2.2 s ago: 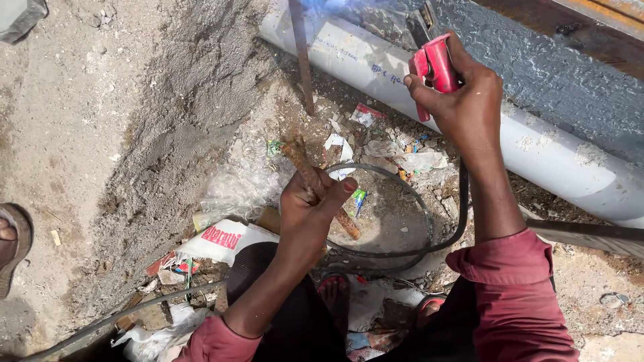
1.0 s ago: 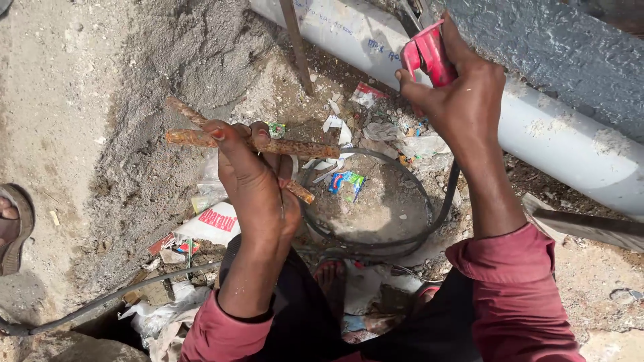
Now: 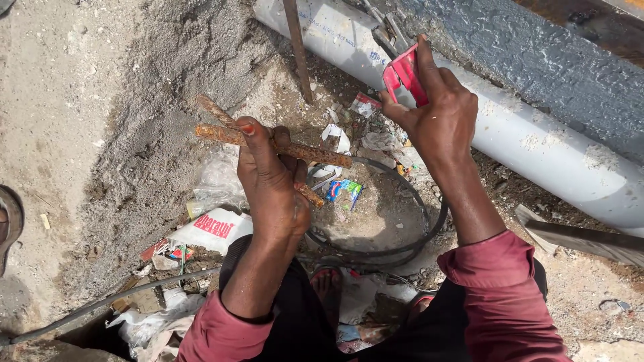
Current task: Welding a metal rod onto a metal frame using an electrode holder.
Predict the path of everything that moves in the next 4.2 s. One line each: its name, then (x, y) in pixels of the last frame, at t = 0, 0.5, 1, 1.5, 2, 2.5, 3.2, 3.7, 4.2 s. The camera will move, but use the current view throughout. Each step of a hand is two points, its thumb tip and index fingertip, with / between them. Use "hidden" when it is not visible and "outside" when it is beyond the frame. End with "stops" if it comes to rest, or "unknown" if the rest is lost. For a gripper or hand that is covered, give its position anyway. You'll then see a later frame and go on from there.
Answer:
red electrode holder: (406, 74) (413, 73) (437, 64) (421, 45) (436, 31) (421, 59) (431, 36) (427, 31) (425, 32)
short rusty metal rod: (274, 146) (273, 147) (275, 146) (285, 146) (327, 148) stops
short rusty metal rod: (261, 151) (262, 152) (263, 150) (272, 149) (345, 192) (348, 185) stops
left hand: (243, 129)/(273, 143) (244, 129)/(272, 142) (242, 127)/(272, 142) (258, 125)/(287, 141) (311, 116)/(331, 143) (309, 111)/(332, 135) stops
right hand: (383, 99)/(423, 37) (389, 97)/(433, 38) (407, 78)/(459, 26) (396, 66)/(447, 8) (407, 52)/(443, 15) (393, 85)/(443, 25) (403, 55)/(434, 42) (403, 52)/(435, 34) (402, 43)/(434, 21)

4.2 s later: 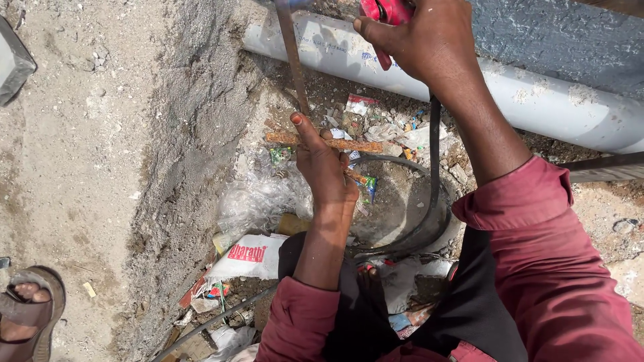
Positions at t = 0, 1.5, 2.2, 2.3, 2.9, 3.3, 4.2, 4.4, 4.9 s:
red electrode holder: (385, 12) outside outside outside outside outside outside outside outside
short rusty metal rod: (324, 142) (361, 134) (496, 173) (509, 188) (566, 176) (633, 91) outside outside outside
short rusty metal rod: (353, 176) (339, 141) (470, 189) (491, 176) (555, 174) (543, 162) (519, 136) (513, 130) (513, 130)
left hand: (297, 119)/(323, 134) (339, 112)/(356, 113) (504, 173)/(505, 170) (524, 187)/(515, 195) (570, 190)/(554, 174) outside outside outside outside
right hand: (367, 29)/(390, 0) (370, 23)/outside outside outside outside outside outside outside outside

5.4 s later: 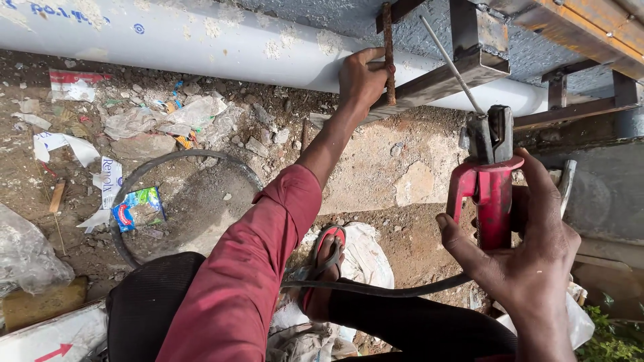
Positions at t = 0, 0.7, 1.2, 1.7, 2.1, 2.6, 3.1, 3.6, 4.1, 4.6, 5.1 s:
red electrode holder: (488, 186) (449, 137) (436, 113) (445, 109) (410, 127) (399, 130) (396, 128) (394, 124) (393, 121) stops
left hand: (391, 69)/(385, 50) (390, 67)/(387, 50) (394, 64)/(391, 52) (393, 68)/(390, 53) (395, 67)/(393, 55) (394, 66)/(392, 50) (391, 63)/(394, 46) (382, 52)/(395, 51) (391, 63)/(398, 57) (385, 53)/(399, 58) (396, 71)/(399, 63)
right hand: (449, 220)/(526, 153) (413, 169)/(480, 99) (402, 142)/(464, 78) (410, 134)/(475, 79) (386, 159)/(437, 89) (380, 162)/(424, 91) (377, 161)/(423, 88) stops

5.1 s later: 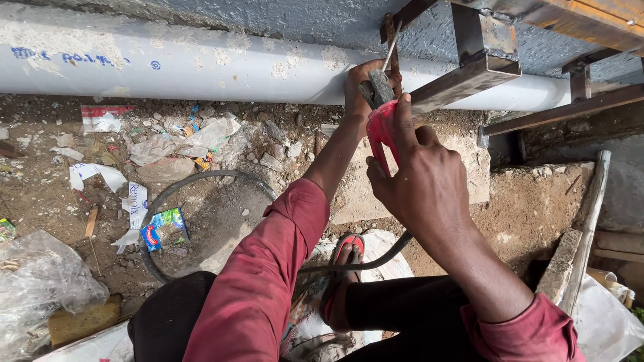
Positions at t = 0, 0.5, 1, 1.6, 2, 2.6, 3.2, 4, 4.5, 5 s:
red electrode holder: (385, 127) (372, 115) (465, 125) (450, 126) (439, 115) (395, 140) (438, 124) (455, 112) (450, 111) (456, 110)
left hand: (391, 77)/(394, 70) (360, 70)/(386, 75) (399, 77)/(392, 67) (400, 77)/(388, 66) (398, 76)/(390, 67) (387, 68)/(392, 66) (402, 71)/(396, 65) stops
right hand: (374, 167)/(411, 97) (364, 162)/(402, 84) (435, 147)/(494, 92) (415, 156)/(480, 95) (411, 140)/(467, 91) (382, 174)/(414, 107) (400, 153)/(466, 91) (428, 128)/(454, 95) (418, 132)/(465, 81) (429, 127)/(472, 85)

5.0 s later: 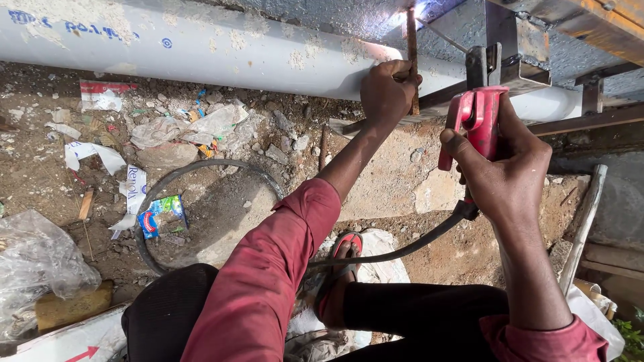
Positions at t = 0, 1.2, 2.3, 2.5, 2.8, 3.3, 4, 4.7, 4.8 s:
red electrode holder: (479, 119) (479, 121) (468, 123) (472, 121) (483, 119) (464, 118) (482, 111) (492, 110) (492, 110)
right hand: (450, 134)/(497, 95) (446, 139)/(503, 98) (431, 145)/(494, 96) (439, 141)/(498, 96) (455, 137)/(496, 95) (430, 143)/(490, 92) (452, 128)/(484, 88) (469, 125)/(494, 88) (468, 123)/(487, 89)

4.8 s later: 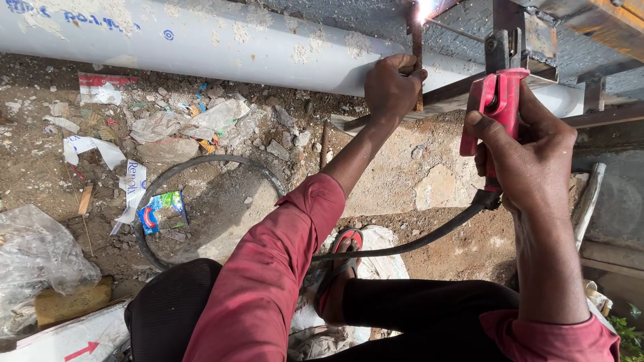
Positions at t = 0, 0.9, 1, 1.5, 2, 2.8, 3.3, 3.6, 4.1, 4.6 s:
red electrode holder: (499, 106) (485, 107) (485, 106) (489, 106) (486, 105) (438, 99) (495, 84) (505, 80) (490, 80) (511, 133)
short rusty metal rod: (418, 58) (421, 58) (421, 58) (424, 61) (423, 61) (426, 58) (428, 56) (429, 53) (423, 53) (422, 54)
left hand: (425, 71)/(417, 62) (429, 69)/(419, 61) (430, 69)/(420, 60) (430, 70)/(421, 60) (413, 87)/(416, 59) (419, 89)/(411, 91) (424, 96)/(420, 81) (424, 97)/(410, 92) (418, 97)/(417, 95) (429, 121)/(420, 90)
right hand: (475, 119)/(494, 84) (451, 128)/(502, 85) (449, 130)/(498, 84) (456, 125)/(490, 85) (453, 127)/(500, 83) (415, 135)/(472, 74) (462, 107)/(486, 75) (475, 99)/(497, 67) (464, 101)/(500, 61) (480, 158)/(542, 92)

